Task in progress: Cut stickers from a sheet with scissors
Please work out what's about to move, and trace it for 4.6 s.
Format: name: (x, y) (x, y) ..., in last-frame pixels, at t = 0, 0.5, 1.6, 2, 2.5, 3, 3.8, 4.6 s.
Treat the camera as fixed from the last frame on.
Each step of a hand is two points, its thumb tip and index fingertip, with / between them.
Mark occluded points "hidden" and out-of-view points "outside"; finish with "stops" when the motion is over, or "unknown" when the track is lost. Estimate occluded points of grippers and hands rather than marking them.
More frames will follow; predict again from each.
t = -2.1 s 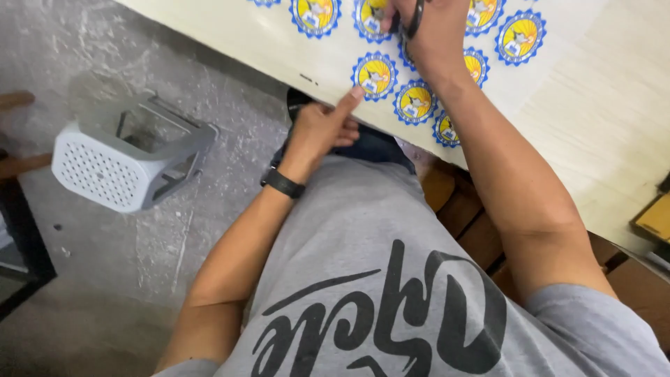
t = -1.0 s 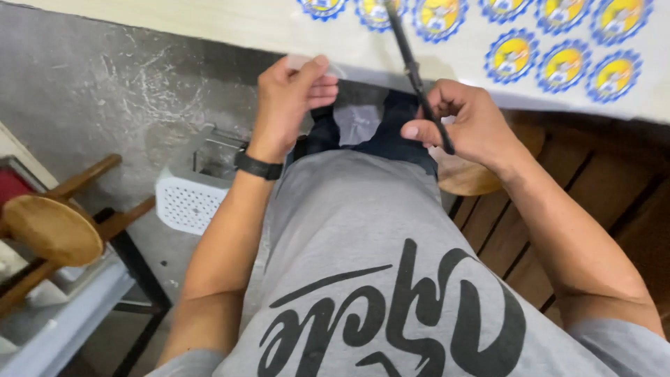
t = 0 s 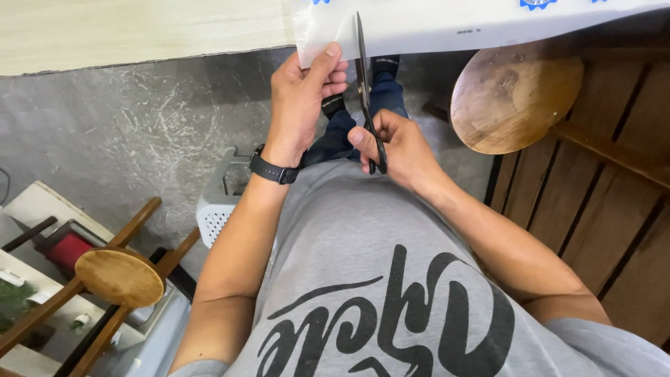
black scissors: (365, 96) (361, 83) (365, 81) (364, 77) (367, 70) (365, 53) (365, 26) outside
sheet of blue and yellow stickers: (461, 21) (466, 22) (459, 33) (465, 25) (483, 14) outside outside outside
left hand: (334, 49)/(338, 53) (332, 63)/(338, 67) (339, 68)/(341, 71) (337, 70)/(341, 73) (340, 72)/(342, 83) (340, 80)/(341, 88) (345, 84)/(345, 94) (337, 85)/(339, 93)
right hand: (350, 131)/(375, 144) (346, 116)/(369, 130) (347, 93)/(374, 112) (345, 96)/(373, 112) (347, 81)/(360, 104) (344, 66)/(360, 93) (345, 40)/(360, 69) outside/(354, 39)

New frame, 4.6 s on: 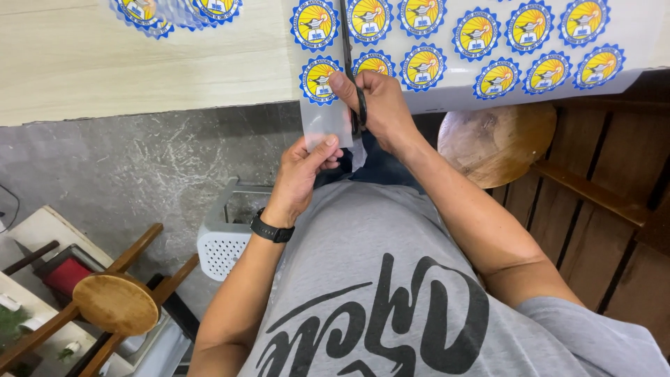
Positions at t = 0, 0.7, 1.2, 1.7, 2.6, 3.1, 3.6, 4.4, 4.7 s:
black scissors: (350, 71) (350, 64) (352, 54) (351, 53) (352, 39) (351, 21) (353, 14) (348, 8) outside
sheet of blue and yellow stickers: (466, 52) (467, 48) (469, 45) (467, 45) (468, 45) (468, 39) (471, 37) (469, 32) (470, 22)
left hand: (335, 137)/(336, 143) outside/(285, 68) outside/(313, 13) outside/(304, 29) (313, 5)/(314, 29) (315, 14)/(312, 35) (318, 27)/(318, 42) (319, 42)/(321, 57) (319, 52)/(321, 67)
right hand: (332, 73)/(349, 102) (333, 75)/(359, 98) (334, 56)/(357, 85) (333, 57)/(354, 86) (336, 42)/(360, 77) (332, 20)/(356, 59) (337, 11)/(351, 59) (330, 10)/(350, 55) outside/(348, 47)

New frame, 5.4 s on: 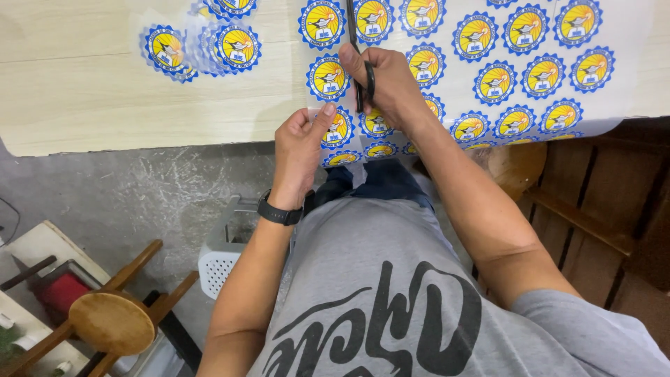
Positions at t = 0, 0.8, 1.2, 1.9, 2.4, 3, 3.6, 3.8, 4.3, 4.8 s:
black scissors: (355, 44) (351, 23) (351, 29) (352, 25) (350, 23) (346, 2) outside outside outside outside
sheet of blue and yellow stickers: (466, 71) (463, 67) (465, 68) (469, 62) (469, 60) (466, 55) (463, 51) (462, 50) stops
left hand: (332, 107)/(333, 114) (332, 122)/(336, 127) (320, 75)/(314, 70) (321, 60)/(323, 79) (323, 66)/(328, 77) (324, 76)/(327, 91) (324, 85)/(331, 91) (325, 86)/(331, 92) (325, 92)/(332, 98) (327, 101)/(331, 107)
right hand: (342, 48)/(356, 83) (336, 27)/(351, 75) (334, 34)/(358, 65) (337, 28)/(353, 71) (334, 29)/(355, 70) (330, 4)/(351, 47) outside/(344, 36) outside/(348, 39) outside/(341, 33) outside/(340, 34)

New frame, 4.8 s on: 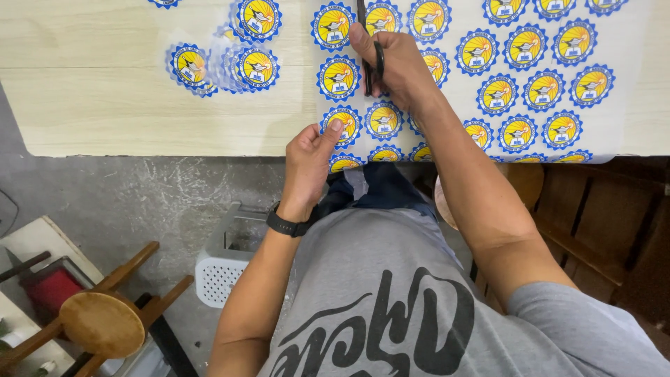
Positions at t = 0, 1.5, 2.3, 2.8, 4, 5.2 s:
black scissors: (363, 23) (365, 22) (361, 33) (363, 46) (358, 15) outside
sheet of blue and yellow stickers: (469, 82) (479, 56) (468, 58) (463, 71) (470, 51) (470, 44)
left hand: (341, 124)/(344, 129) outside/(328, 13) (321, 29)/(324, 55) (323, 36)/(322, 63) (323, 44)/(327, 65) (325, 53)/(329, 75)
right hand: (350, 31)/(357, 64) (351, 29)/(366, 68) (346, 41)/(366, 78) (346, 56)/(367, 87) (343, 22)/(362, 62) (344, 5)/(366, 43)

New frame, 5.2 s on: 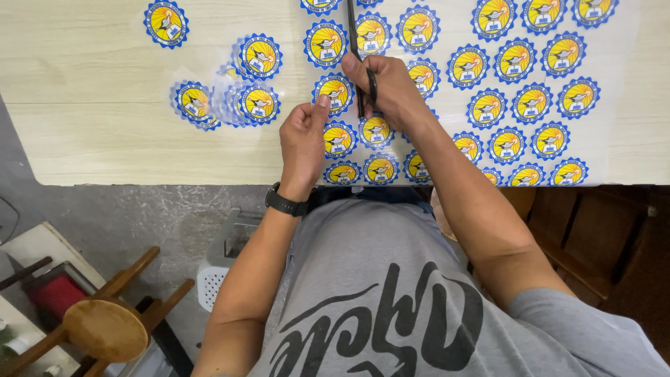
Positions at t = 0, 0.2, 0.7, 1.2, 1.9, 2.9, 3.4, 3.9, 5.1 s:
black scissors: (356, 52) (355, 56) (352, 43) (347, 27) (343, 5) (344, 2) outside (345, 28) (341, 16)
sheet of blue and yellow stickers: (461, 92) (460, 93) (458, 89) (456, 76) stops
left hand: (325, 98)/(328, 114) (323, 99)/(327, 119) (323, 105)/(325, 124) (322, 112)/(324, 130) (323, 122)/(328, 139) (305, 33)/(306, 49) (318, 41)/(289, 75) (327, 89)/(301, 120) (329, 96)/(304, 124)
right hand: (342, 59)/(363, 89) (339, 65)/(361, 92) (334, 50)/(358, 82) (334, 34)/(352, 71) (332, 9)/(348, 55) (324, 0)/(343, 38) outside/(351, 30) (330, 33)/(353, 70) (330, 20)/(347, 58)

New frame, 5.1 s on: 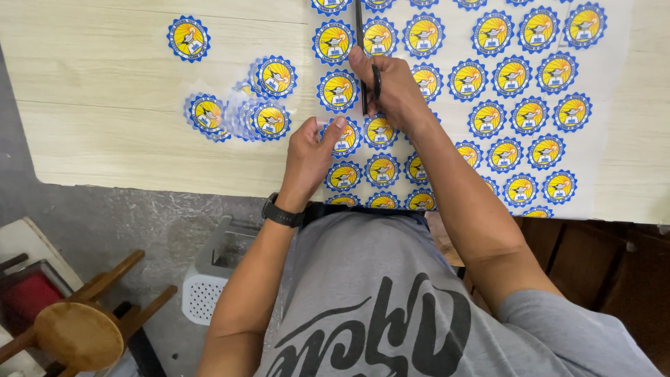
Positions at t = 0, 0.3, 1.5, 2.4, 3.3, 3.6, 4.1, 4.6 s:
black scissors: (360, 48) (360, 47) (357, 8) outside outside outside outside outside
sheet of blue and yellow stickers: (461, 109) (460, 107) (461, 90) (462, 81) (459, 74) (458, 70) (460, 60) (458, 57)
right hand: (350, 51)/(361, 86) (350, 53)/(350, 85) (344, 15)/(358, 53) (348, 2)/(359, 46) outside/(355, 14) outside/(350, 15) outside/(350, 0) outside

